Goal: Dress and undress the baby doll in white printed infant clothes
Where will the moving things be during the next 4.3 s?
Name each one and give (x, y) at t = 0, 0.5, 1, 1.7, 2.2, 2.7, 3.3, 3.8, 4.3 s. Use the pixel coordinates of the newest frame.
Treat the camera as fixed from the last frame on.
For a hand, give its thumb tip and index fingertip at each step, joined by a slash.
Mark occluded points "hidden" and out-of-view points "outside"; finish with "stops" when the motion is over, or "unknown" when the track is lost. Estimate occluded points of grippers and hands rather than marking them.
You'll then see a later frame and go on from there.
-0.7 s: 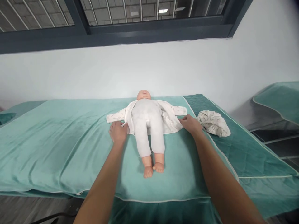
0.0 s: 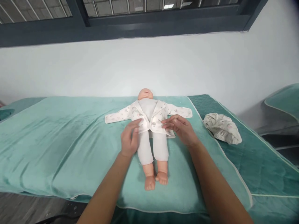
baby doll: (150, 122) (149, 122) (150, 117) (150, 115) stops
left hand: (136, 128)/(140, 127) (139, 117)/(139, 114) (141, 113)/(140, 107) (142, 110)/(141, 106) (141, 111)/(139, 108) (122, 114)/(115, 113) (116, 112)/(115, 110) unknown
right hand: (173, 120)/(169, 122) (163, 115)/(163, 115) (165, 113)/(161, 107) (164, 111)/(161, 106) (164, 112)/(161, 108) (178, 111)/(180, 110) (185, 108)/(186, 105) (183, 111)/(186, 107) (193, 107)/(193, 104)

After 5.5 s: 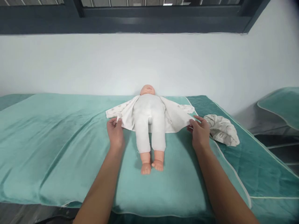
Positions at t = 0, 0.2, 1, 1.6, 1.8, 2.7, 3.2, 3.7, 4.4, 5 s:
white printed baby pants: (222, 129) (222, 129) (210, 135) (167, 156) hidden (135, 218) hidden (135, 201) (136, 172) (143, 162)
left hand: (121, 118)/(117, 119) (116, 125)/(110, 123) (138, 140)/(137, 134) (140, 119)/(136, 103) unknown
right hand: (190, 119)/(194, 116) (201, 126)/(202, 122) unknown

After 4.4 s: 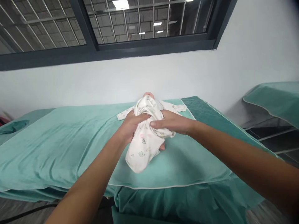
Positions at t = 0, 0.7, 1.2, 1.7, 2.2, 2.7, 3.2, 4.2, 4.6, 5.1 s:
white printed baby pants: (146, 133) (149, 130) (151, 134) (148, 133) (150, 135) (152, 140) (156, 149) (155, 152) (155, 150) (155, 150)
left hand: (152, 114)/(154, 109) (145, 111)/(154, 108) (153, 127)/(158, 120) (148, 111)/(154, 116) (151, 112)/(152, 120) (163, 125)/(159, 128) (163, 142)/(160, 142) (166, 144)/(166, 141) (168, 143)/(168, 138) (165, 142)/(166, 136)
right hand: (150, 122)/(145, 125) (157, 109)/(148, 113) (158, 102)/(147, 107) (153, 114)/(154, 123) (162, 115)/(154, 118) (161, 127)/(155, 127) (162, 145)/(160, 144) (164, 144)/(161, 143) (169, 139)/(164, 137) (171, 138)/(164, 137)

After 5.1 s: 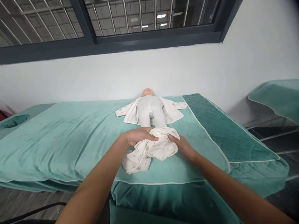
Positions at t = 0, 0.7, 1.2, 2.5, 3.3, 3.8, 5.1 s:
white printed baby pants: (151, 147) (152, 143) (152, 143) (150, 128) (149, 127) (151, 128) (154, 128)
left hand: (161, 141)/(164, 134) (163, 130)/(160, 128) (162, 137)/(163, 130) (156, 114)/(155, 114) (149, 114)/(150, 117) (152, 117)/(151, 118) (157, 118)/(156, 116)
right hand: (168, 136)/(162, 135) (169, 129)/(164, 129) (171, 127)/(165, 126) (165, 114)/(164, 114) (153, 117)/(154, 118) (154, 117)/(156, 116) (154, 118)/(152, 116)

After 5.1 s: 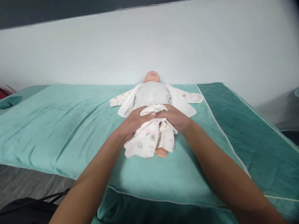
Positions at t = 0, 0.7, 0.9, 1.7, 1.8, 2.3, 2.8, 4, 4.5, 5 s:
white printed baby pants: (151, 132) (153, 132) (155, 133) (163, 154) (162, 154) (152, 156) (151, 149) (151, 132) stops
left hand: (157, 119)/(157, 114) (155, 117)/(156, 116) (159, 126)/(158, 122) (156, 149)/(156, 147) (154, 155)/(154, 154) (138, 157)/(139, 159) (137, 143)/(138, 144) (135, 118)/(135, 116) (135, 118)/(135, 117) (125, 114)/(133, 119)
right hand: (153, 118)/(150, 113) (154, 122)/(148, 117) (154, 121)/(150, 117) (155, 136)/(152, 137) (155, 137)/(153, 137) (152, 141)/(153, 140) (150, 137)/(153, 135) (153, 117)/(153, 117) (152, 118)/(152, 116) (153, 115)/(152, 114)

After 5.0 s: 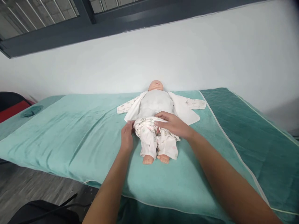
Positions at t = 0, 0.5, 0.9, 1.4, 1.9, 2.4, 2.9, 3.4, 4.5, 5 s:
baby doll: (156, 108) (156, 108) (156, 108) (156, 108) (156, 108) (156, 108) (156, 108) (156, 108) (149, 100) (149, 98)
white printed baby pants: (156, 137) (158, 142) (157, 142) (158, 131) (155, 128) (155, 129) (154, 129) (156, 131) (156, 130) (154, 129)
left hand: (131, 121)/(138, 126) (144, 130)/(145, 127) (144, 134)/(141, 134) (139, 113)/(137, 114) (139, 105)/(138, 106) (143, 104)/(141, 109) (143, 105)/(141, 107) (140, 104)/(138, 108) (141, 103)/(146, 105) (140, 102)/(147, 103)
right hand: (156, 122)/(156, 121) (161, 137)/(160, 134) (166, 140)/(171, 134) (171, 108)/(174, 113) (169, 107)/(171, 106) (163, 101)/(165, 99) (162, 101)/(161, 100) (166, 103)/(170, 108) (165, 111)/(167, 107) (166, 112)/(164, 104)

